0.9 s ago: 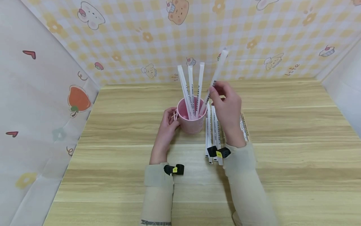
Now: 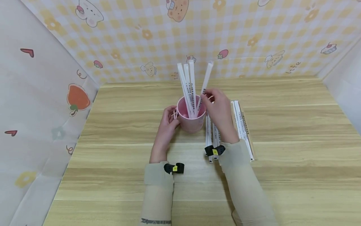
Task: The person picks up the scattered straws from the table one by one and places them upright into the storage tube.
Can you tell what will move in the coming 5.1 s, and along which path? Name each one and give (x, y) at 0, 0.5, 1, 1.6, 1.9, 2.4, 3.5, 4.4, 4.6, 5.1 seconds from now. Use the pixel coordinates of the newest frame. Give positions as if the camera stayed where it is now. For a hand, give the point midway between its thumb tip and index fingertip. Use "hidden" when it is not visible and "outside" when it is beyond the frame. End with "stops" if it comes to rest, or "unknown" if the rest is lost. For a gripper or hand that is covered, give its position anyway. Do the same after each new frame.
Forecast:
brown paper-wrapped straw: (246, 131) (246, 131) (246, 131) (246, 131) (246, 131) (246, 131) (245, 127) (250, 97) (247, 86) (242, 70)
right hand: (201, 93) (200, 94) (205, 92) (233, 97) (241, 101) (247, 114) (245, 125) (251, 99) (246, 93) (235, 82)

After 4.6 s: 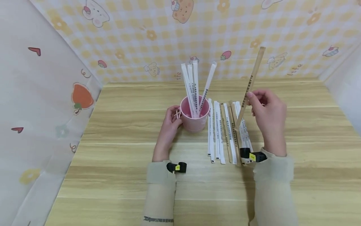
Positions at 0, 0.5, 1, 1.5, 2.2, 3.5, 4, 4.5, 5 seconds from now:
brown paper-wrapped straw: (250, 87) (246, 71) (240, 71) (221, 79) (210, 88) (203, 88) stops
right hand: (249, 94) (238, 83) (231, 81) (219, 86) (209, 93) (214, 97) (239, 105) (243, 118) (243, 123)

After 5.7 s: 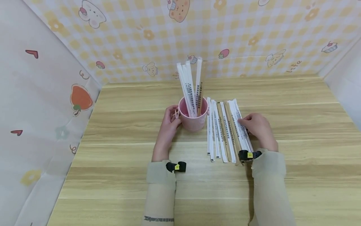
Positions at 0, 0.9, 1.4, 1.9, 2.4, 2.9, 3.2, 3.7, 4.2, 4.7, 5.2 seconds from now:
white paper-wrapped straw: (243, 127) (247, 99) (231, 77) (226, 67) (215, 76) (209, 84) (205, 87) (202, 89) stops
right hand: (241, 122) (245, 95) (229, 80) (218, 74) (212, 79) (205, 88) (202, 92) (199, 95) (199, 96) (207, 92) (221, 95)

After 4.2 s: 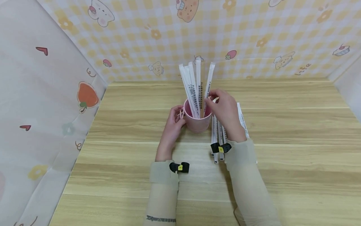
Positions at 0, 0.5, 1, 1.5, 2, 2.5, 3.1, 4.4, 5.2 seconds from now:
white paper-wrapped straw: (245, 131) (245, 131) (245, 131) (245, 131) (245, 131) (245, 131) (245, 131) (256, 109) (256, 71)
right hand: (205, 96) (213, 93) (227, 97) (236, 104) (245, 115) (244, 122) (243, 126) (255, 103) (247, 76)

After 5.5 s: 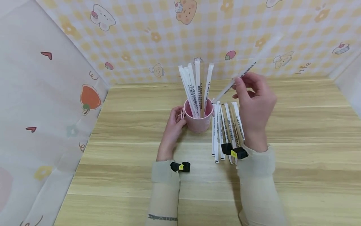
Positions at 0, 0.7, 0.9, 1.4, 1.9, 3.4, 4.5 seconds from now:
white paper-wrapped straw: (248, 68) (218, 83) (216, 85) (209, 90) stops
right hand: (237, 75) (216, 85) (212, 90) (206, 96) (207, 96) (240, 115) (241, 119)

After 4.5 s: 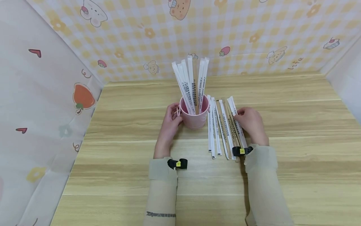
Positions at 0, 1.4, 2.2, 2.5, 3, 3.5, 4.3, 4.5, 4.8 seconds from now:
white paper-wrapped straw: (238, 124) (254, 76) (236, 72) (223, 78) (211, 86) (205, 85) stops
right hand: (236, 115) (252, 72) (230, 74) (219, 79) (208, 87) (204, 91) (215, 90) (223, 91) (233, 95)

